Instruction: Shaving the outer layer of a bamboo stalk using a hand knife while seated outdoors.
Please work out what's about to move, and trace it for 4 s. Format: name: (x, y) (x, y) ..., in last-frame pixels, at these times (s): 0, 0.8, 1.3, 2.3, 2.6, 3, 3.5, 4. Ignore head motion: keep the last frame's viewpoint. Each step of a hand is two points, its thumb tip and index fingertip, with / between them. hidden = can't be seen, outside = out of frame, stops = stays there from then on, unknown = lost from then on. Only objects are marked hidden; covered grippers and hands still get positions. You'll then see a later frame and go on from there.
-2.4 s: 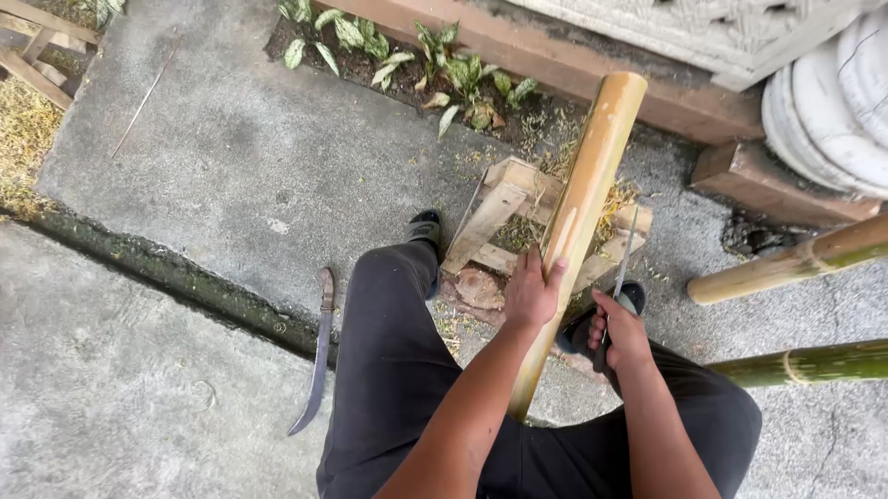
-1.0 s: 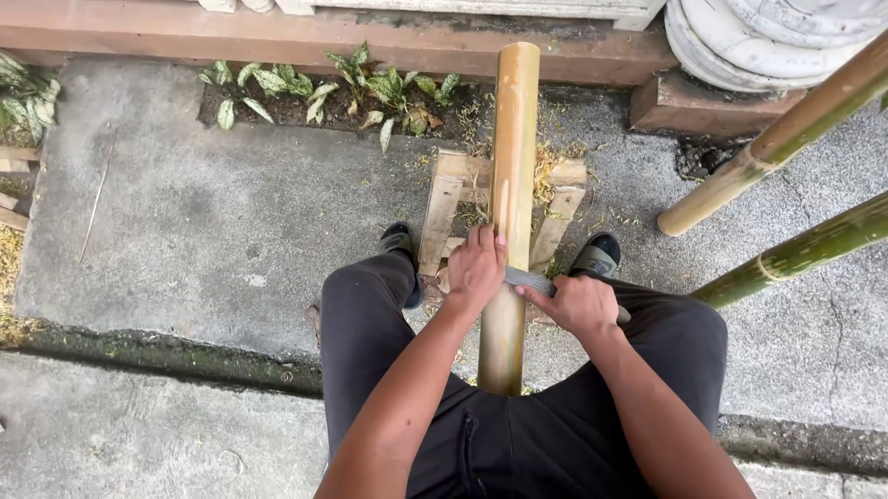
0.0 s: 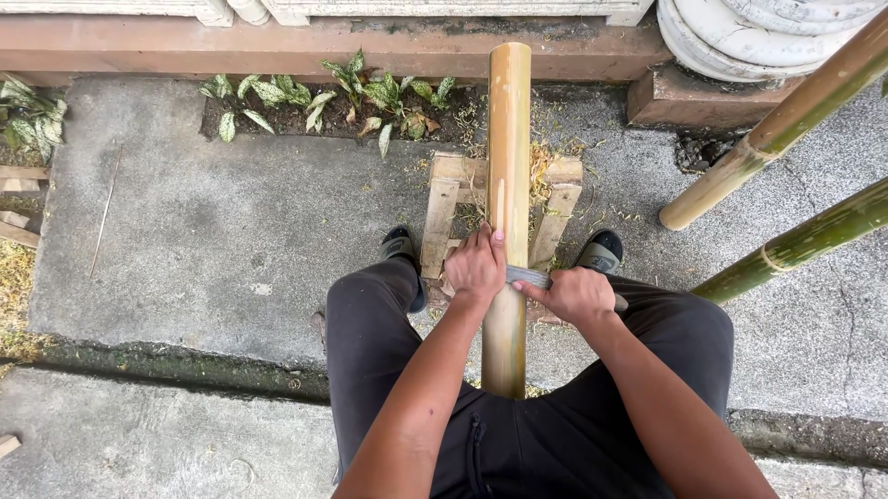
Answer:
left hand: (496, 232)/(484, 223) (500, 232)/(489, 231) (498, 233)/(488, 235) (500, 230)/(491, 236) (500, 222)/(493, 229) (499, 234)/(489, 241) stops

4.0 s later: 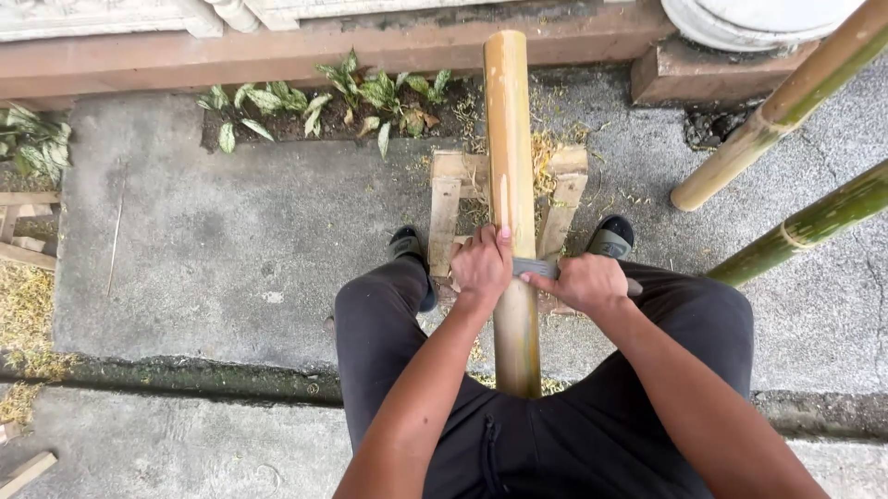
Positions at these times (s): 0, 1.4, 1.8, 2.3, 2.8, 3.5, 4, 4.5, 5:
black-handled knife: (547, 270) (548, 257) (548, 254) (550, 248) (551, 244) (553, 279) (553, 257) (556, 274) (547, 210)
left hand: (503, 222)/(495, 234) (506, 209)/(484, 195) (504, 204)/(479, 189) (506, 207)/(481, 188) (509, 201)/(479, 180) (516, 242)/(483, 209) (518, 218)/(484, 186) (522, 246)/(491, 208) (510, 174)/(476, 137)
right hand: (525, 281)/(569, 286) (524, 266)/(568, 275) (523, 261)/(568, 272) (527, 258)/(571, 266) (527, 253)/(571, 263) (531, 288)/(575, 291) (533, 265)/(576, 271) (535, 284)/(577, 282) (522, 225)/(567, 231)

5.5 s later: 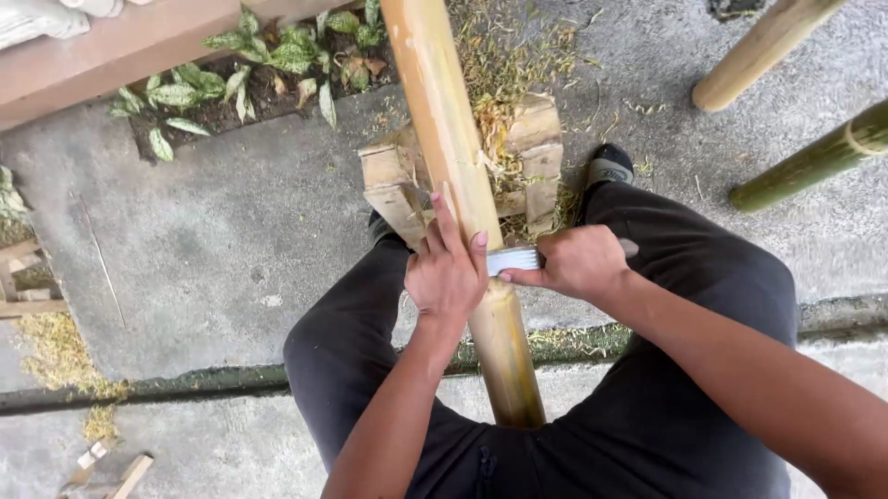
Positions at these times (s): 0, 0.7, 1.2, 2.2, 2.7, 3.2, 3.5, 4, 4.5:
tan shaved bamboo stalk: (462, 201) (470, 200) (477, 203) (481, 209) (466, 199) (455, 200) (448, 200) (462, 237) (468, 232)
black-handled knife: (530, 259) (527, 241) (526, 195) (518, 145) (506, 115) (540, 123) (563, 128) (563, 288) (574, 221)
left hand: (484, 230)/(430, 194) (473, 211)/(424, 179) (467, 165)/(417, 132) (461, 112)/(414, 81) (449, 83)/(397, 52) unknown
right hand: (507, 281)/(554, 265) (505, 266)/(548, 248) (500, 217)/(553, 202) (495, 172)/(559, 173) (477, 143)/(544, 131) unknown

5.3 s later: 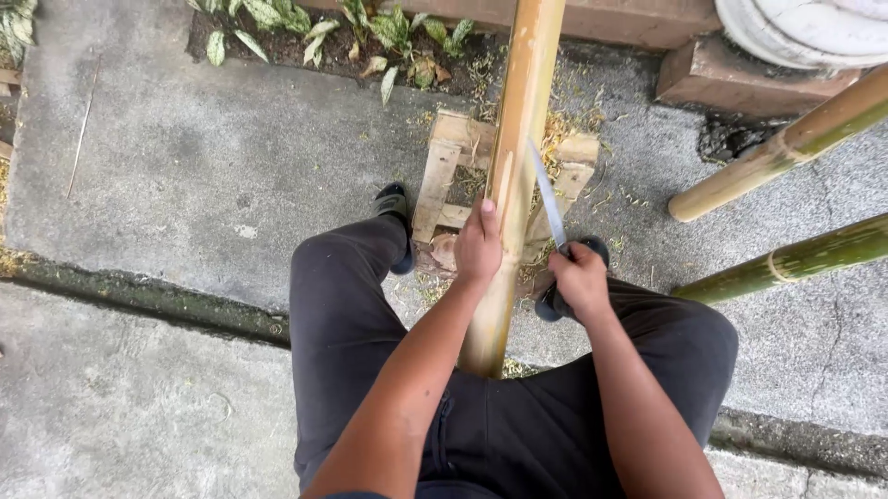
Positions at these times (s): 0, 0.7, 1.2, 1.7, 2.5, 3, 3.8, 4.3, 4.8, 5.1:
black-handled knife: (555, 222) (519, 233) (529, 217) (510, 262) (515, 255) (512, 252) (574, 227) (573, 224) (565, 214) (560, 211)
left hand: (493, 207)/(480, 195) (533, 260)/(476, 229) (533, 269)/(473, 226) (525, 284)/(490, 255) (524, 284)/(479, 255) (525, 286)/(481, 253) (531, 278)/(492, 256) stops
right hand: (552, 256)/(551, 257) (518, 256)/(551, 261) (533, 234)/(563, 252) (512, 275)/(555, 278) (516, 272)/(562, 278) (513, 269)/(561, 279) (547, 245)/(556, 262) (554, 237)/(559, 257) (549, 229)/(552, 256) (539, 223)/(547, 250)

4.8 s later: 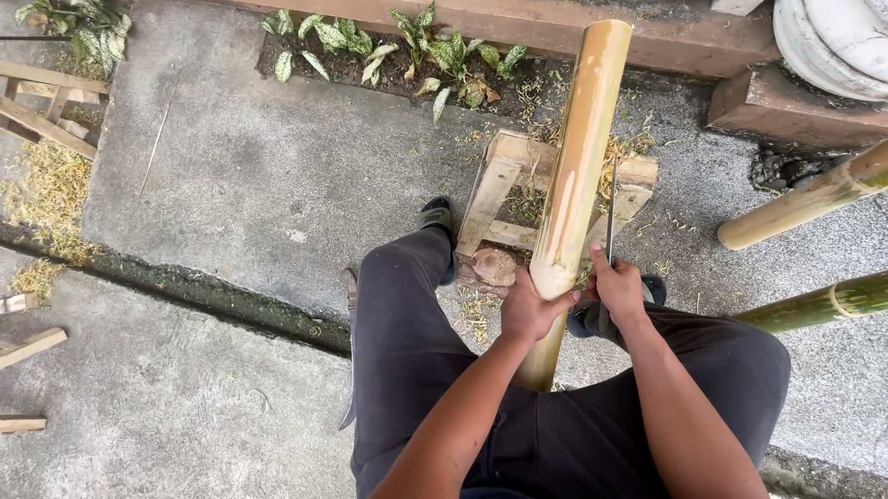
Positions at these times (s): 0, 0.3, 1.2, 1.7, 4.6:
tan shaved bamboo stalk: (570, 205) (567, 205) (564, 191) (553, 207) (532, 224)
black-handled knife: (610, 233) (607, 229) (595, 217) (613, 225) (570, 233)
left hand: (577, 297)/(535, 276) (576, 298)/(533, 275) (570, 294)/(527, 269) (562, 292)/(518, 272) (339, 457)/(332, 446)
right hand: (594, 247)/(595, 274) (585, 240)/(590, 268) (565, 237)/(581, 260) (591, 232)/(590, 250) (533, 256)/(533, 264)

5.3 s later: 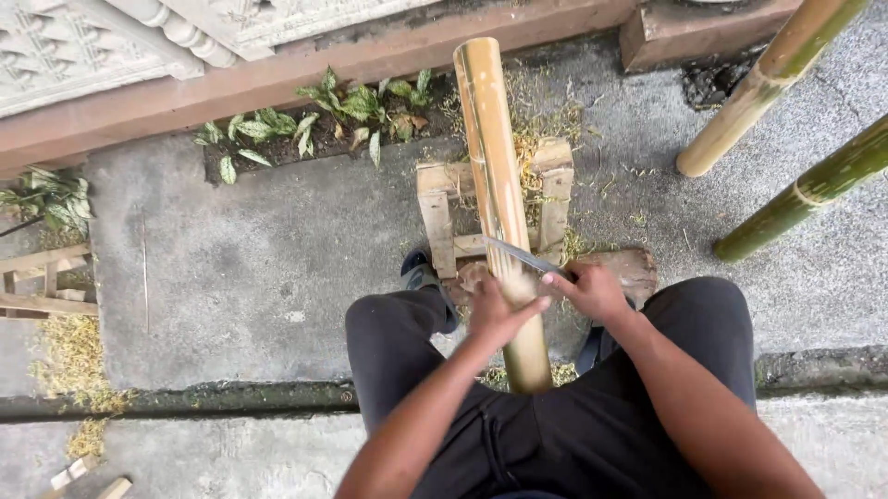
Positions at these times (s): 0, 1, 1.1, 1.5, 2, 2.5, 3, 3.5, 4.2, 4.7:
left hand: (546, 302)/(496, 265) (529, 275)/(505, 265) (529, 275)/(505, 264) (528, 272)/(503, 260) (523, 268)/(499, 251) (525, 267)/(494, 253) (522, 261)/(488, 249) (532, 267)/(496, 247) (525, 265)/(488, 248) (533, 268)/(494, 243)
right hand: (544, 279)/(569, 284) (532, 283)/(566, 283) (531, 285)/(566, 283) (528, 281)/(563, 282) (530, 276)/(558, 279) (528, 281)/(561, 283) (524, 270)/(553, 280) (534, 282)/(564, 289) (526, 271)/(553, 276) (534, 279)/(560, 291)

